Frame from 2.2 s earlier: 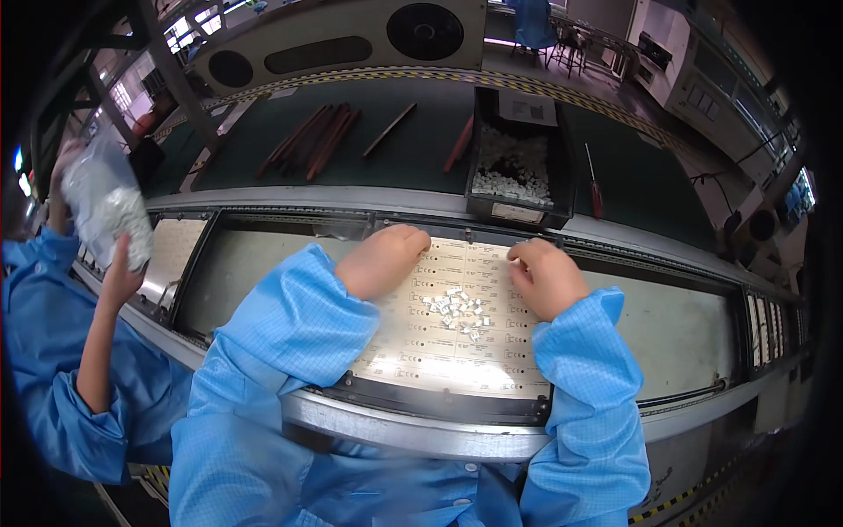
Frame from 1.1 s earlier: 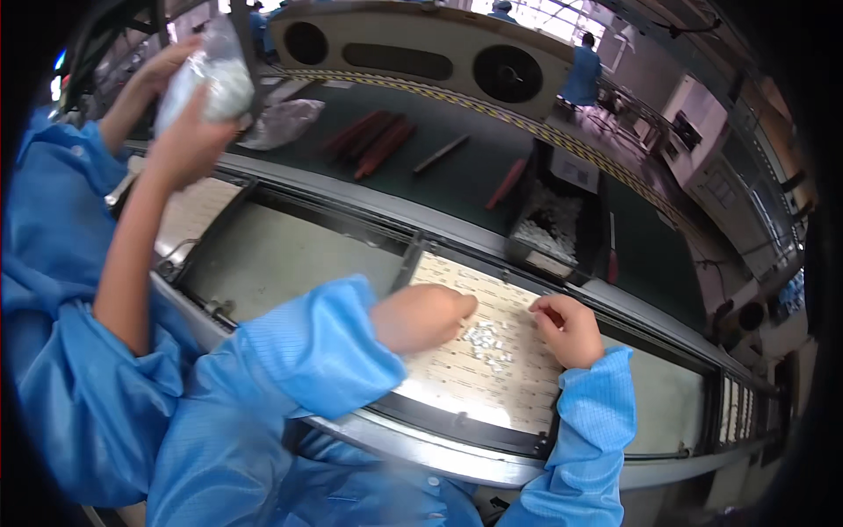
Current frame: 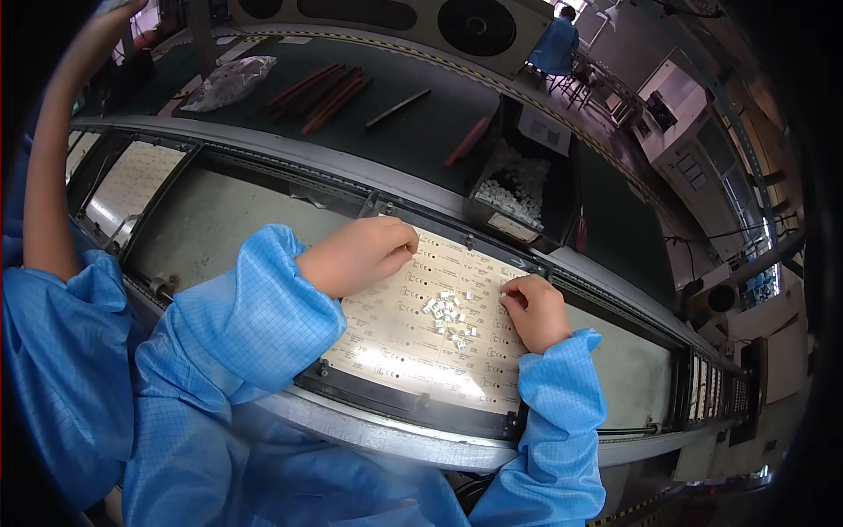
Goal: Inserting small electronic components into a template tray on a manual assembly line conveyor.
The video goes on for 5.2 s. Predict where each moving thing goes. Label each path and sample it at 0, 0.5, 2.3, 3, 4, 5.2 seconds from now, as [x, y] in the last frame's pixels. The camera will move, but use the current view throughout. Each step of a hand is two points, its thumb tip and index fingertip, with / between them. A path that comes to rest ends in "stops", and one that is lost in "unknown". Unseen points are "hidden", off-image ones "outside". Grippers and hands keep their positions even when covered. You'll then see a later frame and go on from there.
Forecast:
small white connector: [503, 294] [511, 293] [506, 292] hidden [527, 284] [527, 284]
small white connector: hidden hidden hidden [478, 296] [515, 305] [510, 313]
small white connector: [412, 252] [422, 255] hidden hidden [442, 246] [442, 246]
left hand: [407, 257]/[409, 249] [408, 264]/[414, 255] [431, 294]/[443, 282] [425, 281]/[430, 272] [399, 280]/[408, 272] [573, 249]/[569, 245]
right hand: [506, 301]/[506, 289] [508, 303]/[509, 292] [504, 301]/[503, 291] [477, 304]/[477, 290] [515, 311]/[516, 302] [515, 320]/[515, 308]

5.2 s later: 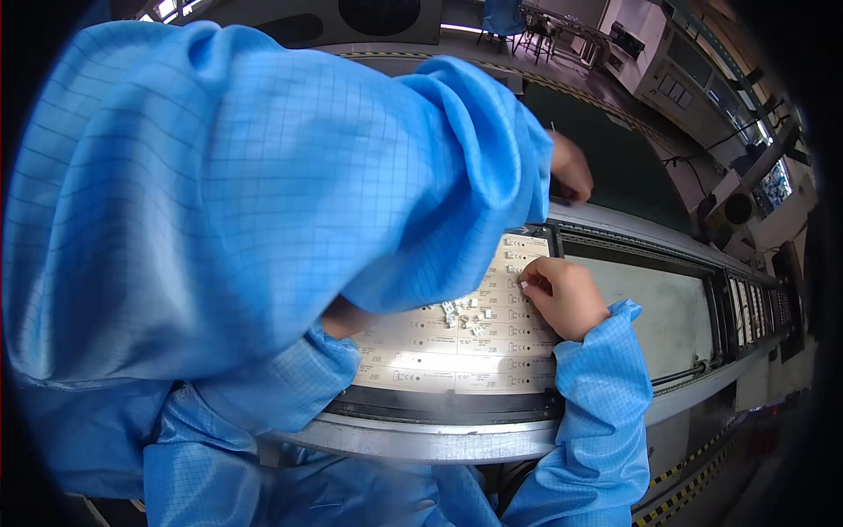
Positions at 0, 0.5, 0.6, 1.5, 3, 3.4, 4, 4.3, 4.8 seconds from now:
small white connector: [523, 285] [534, 281] [520, 276] hidden [535, 266] stops
small white connector: hidden hidden hidden hidden hidden [506, 313] [513, 308] [535, 308] [537, 312]
left hand: [576, 201]/[571, 199] [494, 267]/[493, 262] [430, 264]/[430, 261] [410, 272]/[417, 265] [418, 284]/[426, 276] [420, 289]/[426, 279] [418, 288]/[421, 279] [438, 308]/[451, 296] [463, 325]/[473, 311]
right hand: [530, 291]/[527, 278] [541, 289]/[542, 280] [527, 283]/[527, 274] [495, 288]/[487, 269] [535, 303]/[533, 293] [514, 318]/[512, 303] [521, 312]/[517, 302] [544, 313]/[536, 301] [544, 315]/[541, 305]

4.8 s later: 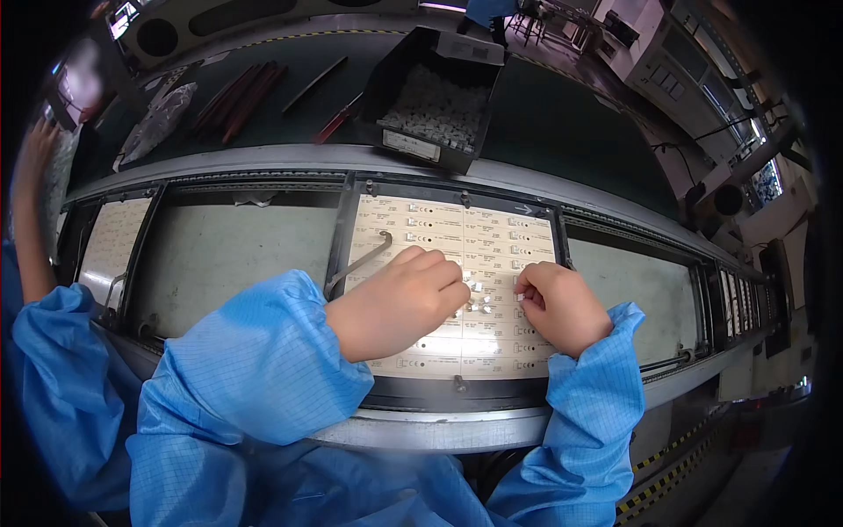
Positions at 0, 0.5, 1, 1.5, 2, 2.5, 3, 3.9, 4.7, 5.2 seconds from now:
small white connector: [520, 296] [516, 295] [523, 290] [531, 285] [539, 279] stops
small white connector: hidden hidden [480, 301] [511, 291] [529, 300] [532, 310] [531, 297] hidden hidden [543, 295]
small white connector: hidden hidden hidden hidden hidden hidden hidden [514, 304] [522, 294] [546, 329]
left hand: [446, 314]/[456, 299] [403, 299]/[410, 287] [400, 291]/[405, 281] [403, 288]/[409, 278] [411, 291]/[417, 280] [417, 290]/[422, 280] [416, 289]/[421, 279] [428, 294]/[435, 284] [427, 292]/[433, 284] [473, 324]/[487, 306]
right hand: [528, 300]/[524, 291] [520, 300]/[518, 289] [486, 312]/[486, 298] [520, 296]/[511, 287] [537, 303]/[533, 293] [538, 314]/[535, 306] [536, 312]/[533, 299] [521, 312]/[518, 299] [537, 302]/[531, 289] [554, 334]/[553, 323]

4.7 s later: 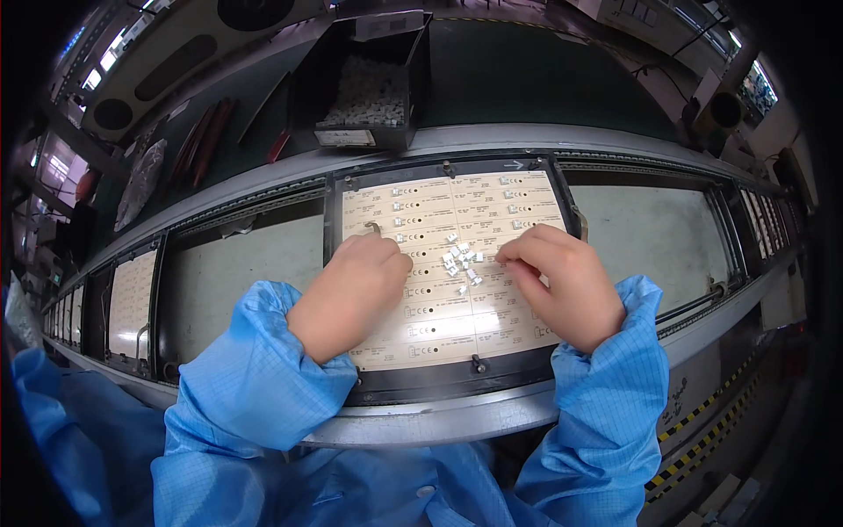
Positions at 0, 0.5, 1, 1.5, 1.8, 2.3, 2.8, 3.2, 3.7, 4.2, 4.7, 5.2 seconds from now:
small white connector: [502, 261] [541, 294] [540, 295] [537, 281] [539, 286] [534, 286] [534, 278] stops
small white connector: hidden hidden hidden hidden hidden hidden [485, 276] [539, 291] [547, 305] [539, 309] stops
small white connector: hidden hidden hidden hidden hidden hidden hidden hidden hidden hidden [438, 295] [506, 316]
left hand: [398, 280]/[403, 270] [454, 303]/[465, 281] [401, 308]/[409, 294] [395, 313]/[401, 298] [400, 297]/[413, 282] [402, 302]/[413, 287] [408, 304]/[412, 294] [441, 263]/[450, 248] [431, 265]/[436, 253] [412, 298]/[418, 287] [401, 314]/[407, 298] [407, 317]/[412, 304]
right hand: [519, 266]/[509, 254] [550, 298]/[546, 287] [547, 299]/[540, 288] [544, 296]/[538, 278] [543, 295]/[538, 282] [537, 297]/[536, 283] [492, 281]/[497, 262] [538, 299]/[542, 291] [553, 313]/[550, 299] [544, 314]/[541, 305] [456, 309]/[451, 290] [511, 325]/[511, 317]

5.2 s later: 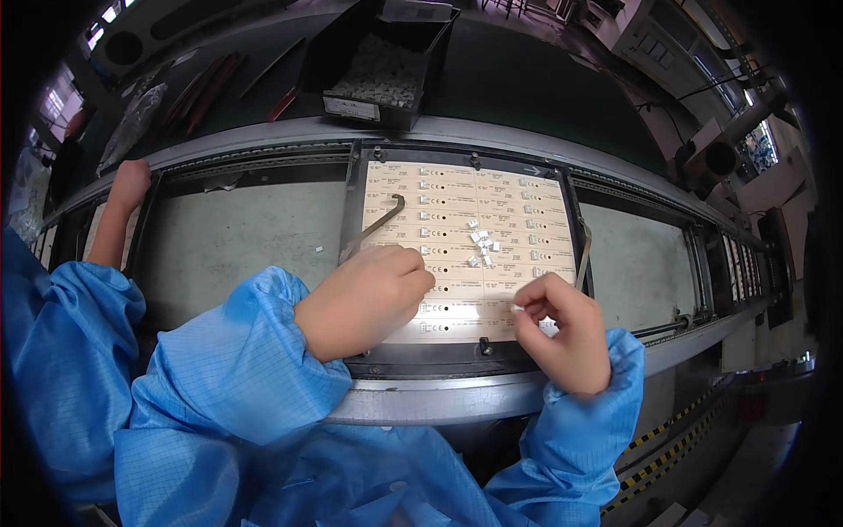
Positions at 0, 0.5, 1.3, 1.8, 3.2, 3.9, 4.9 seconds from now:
small white connector: [516, 308] [559, 318] [543, 324] [544, 324] hidden hidden hidden
left hand: [415, 300]/[422, 287] [416, 297]/[426, 283] [452, 284]/[456, 269] [466, 267]/[478, 256] [415, 316]/[415, 306] [403, 293]/[415, 283] [347, 248]/[351, 241]
right hand: [520, 317]/[521, 310] [561, 328]/[561, 313] [551, 330]/[550, 319] [553, 330]/[551, 320] [502, 268]/[497, 254] [451, 335]/[445, 321] [452, 306]/[454, 293]

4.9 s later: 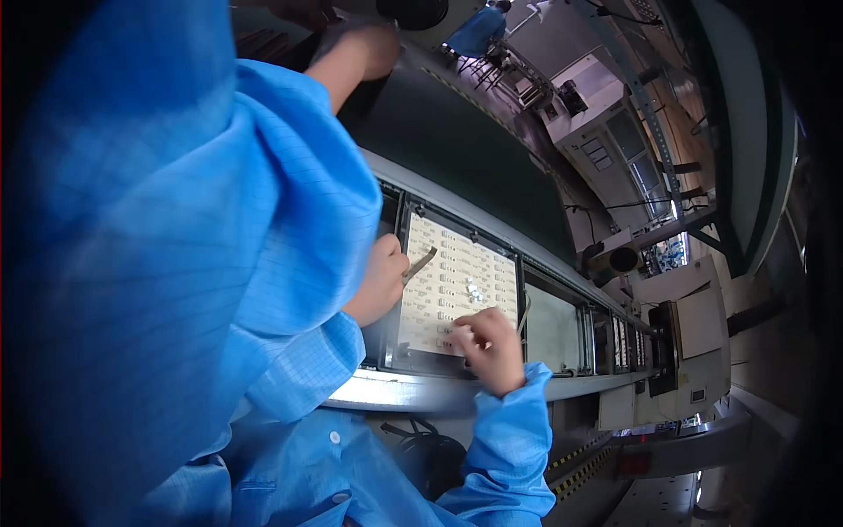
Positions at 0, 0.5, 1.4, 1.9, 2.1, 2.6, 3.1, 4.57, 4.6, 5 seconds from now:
left hand: [400, 278]/[401, 273] [404, 286]/[406, 283] [389, 286]/[391, 282] [383, 297]/[384, 292] [381, 296]/[382, 292] [392, 305]/[395, 266] [394, 322]/[398, 250] [479, 87]/[477, 68] [479, 84]/[477, 65] [370, 302]/[374, 267]
right hand: [457, 335]/[459, 327] [469, 297]/[469, 287] [465, 294]/[473, 291] [465, 299]/[467, 289] [467, 300]/[468, 294] [471, 299]/[474, 295] [467, 303]/[470, 289] [458, 295]/[455, 288] [457, 295]/[454, 289] [453, 305]/[446, 299]

